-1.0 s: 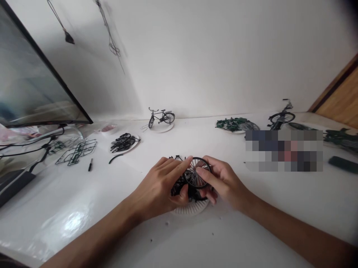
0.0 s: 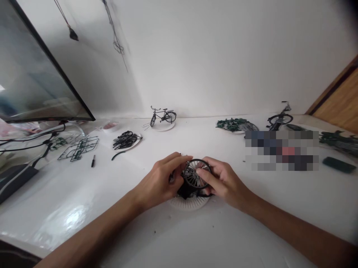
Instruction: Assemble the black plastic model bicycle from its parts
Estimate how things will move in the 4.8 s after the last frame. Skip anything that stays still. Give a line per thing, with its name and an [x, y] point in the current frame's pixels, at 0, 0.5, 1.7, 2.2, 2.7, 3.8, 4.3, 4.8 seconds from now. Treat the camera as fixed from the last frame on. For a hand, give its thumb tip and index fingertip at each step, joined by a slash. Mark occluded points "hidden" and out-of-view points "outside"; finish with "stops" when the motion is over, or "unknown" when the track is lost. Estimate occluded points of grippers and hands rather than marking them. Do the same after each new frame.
spoked model wheel: [197, 173] [199, 169] [196, 166] [196, 166] [192, 189] [190, 165] stops
curved black mudguard: [205, 194] [205, 194] [205, 194] [205, 194] [205, 194] [193, 214] [194, 191] hidden
left hand: [181, 176]/[196, 157] [187, 169]/[195, 160] [180, 161]/[185, 158] [191, 176]/[188, 171] [182, 176]/[194, 170] [184, 184]/[196, 175] [189, 193]/[187, 182] [188, 174]/[196, 162]
right hand: [196, 168]/[198, 173] [198, 165]/[203, 171] [196, 170]/[199, 172] [199, 165]/[199, 165] [190, 171]/[186, 180] [199, 217]/[205, 214] [201, 196]/[206, 200] [207, 172]/[203, 180]

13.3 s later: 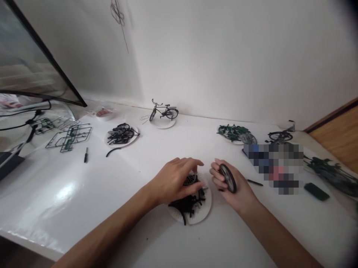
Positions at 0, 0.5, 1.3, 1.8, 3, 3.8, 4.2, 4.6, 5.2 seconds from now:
spoked model wheel with black tire: [228, 178] [188, 161] [200, 167] [200, 170] [203, 170] [195, 195] [197, 188] [196, 191] [183, 175]
left hand: [205, 185]/[205, 168] [187, 166]/[189, 162] [196, 183]/[190, 161] [195, 186]/[191, 163] [196, 184]/[194, 164] [187, 180]/[196, 177] [195, 187]/[190, 175] [198, 179]/[189, 190] [178, 155]/[170, 168]
right hand: [214, 159]/[220, 170] [213, 155]/[204, 162] [206, 166]/[206, 172] [200, 172]/[206, 173] [206, 161]/[204, 167] [194, 184]/[194, 194] [202, 177]/[194, 176] [201, 177]/[206, 181] [200, 169]/[198, 170]

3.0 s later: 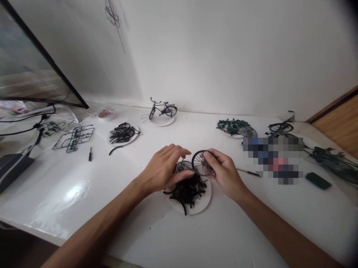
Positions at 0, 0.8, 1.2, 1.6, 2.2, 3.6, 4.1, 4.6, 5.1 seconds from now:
spoked model wheel with black tire: [202, 163] [195, 187] [198, 180] [196, 183] [184, 169] [184, 169] [184, 169] [184, 169] [187, 171]
left hand: [195, 174]/[192, 156] [186, 171]/[194, 168] [193, 177]/[189, 168] [196, 170]/[188, 181] [177, 149]/[169, 161] unknown
right hand: [204, 153]/[203, 160] [192, 174]/[193, 185] [200, 168]/[192, 168] [199, 167]/[204, 172] [199, 161]/[197, 162] unknown

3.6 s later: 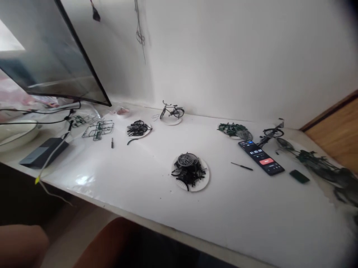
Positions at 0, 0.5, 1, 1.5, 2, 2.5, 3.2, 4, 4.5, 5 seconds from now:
black plastic bicycle fork piece: hidden hidden hidden hidden hidden [179, 155] [185, 150] [191, 158] [190, 163] [185, 159]
thin silver metal pin: hidden hidden hidden hidden hidden hidden [192, 144] [201, 154] [203, 163] [190, 178]

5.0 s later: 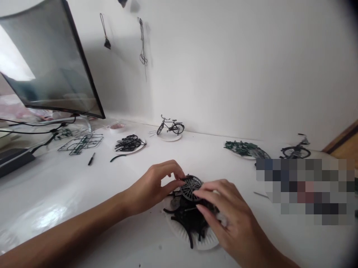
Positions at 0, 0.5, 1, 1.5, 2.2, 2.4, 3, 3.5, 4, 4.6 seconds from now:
black plastic bicycle fork piece: [184, 179] [190, 194] [194, 193] [197, 199] [199, 192] [201, 192] [209, 201] [210, 209] [214, 212] [208, 211]
left hand: [184, 182]/[184, 182] [190, 196]/[193, 194] [187, 195]/[194, 195] [190, 199]/[191, 199] [188, 191]/[188, 186] [191, 193]/[191, 192] [193, 195]/[193, 195] [192, 197]/[194, 200] [194, 204]/[195, 208] [196, 213]/[199, 215]
right hand: [205, 205]/[196, 199] [204, 201]/[192, 188] [204, 200]/[191, 192] [204, 199]/[197, 195] [209, 193]/[210, 197] [204, 198]/[205, 197] [196, 203]/[196, 208] [198, 204]/[203, 219] [201, 206]/[201, 229] [209, 212]/[199, 214]

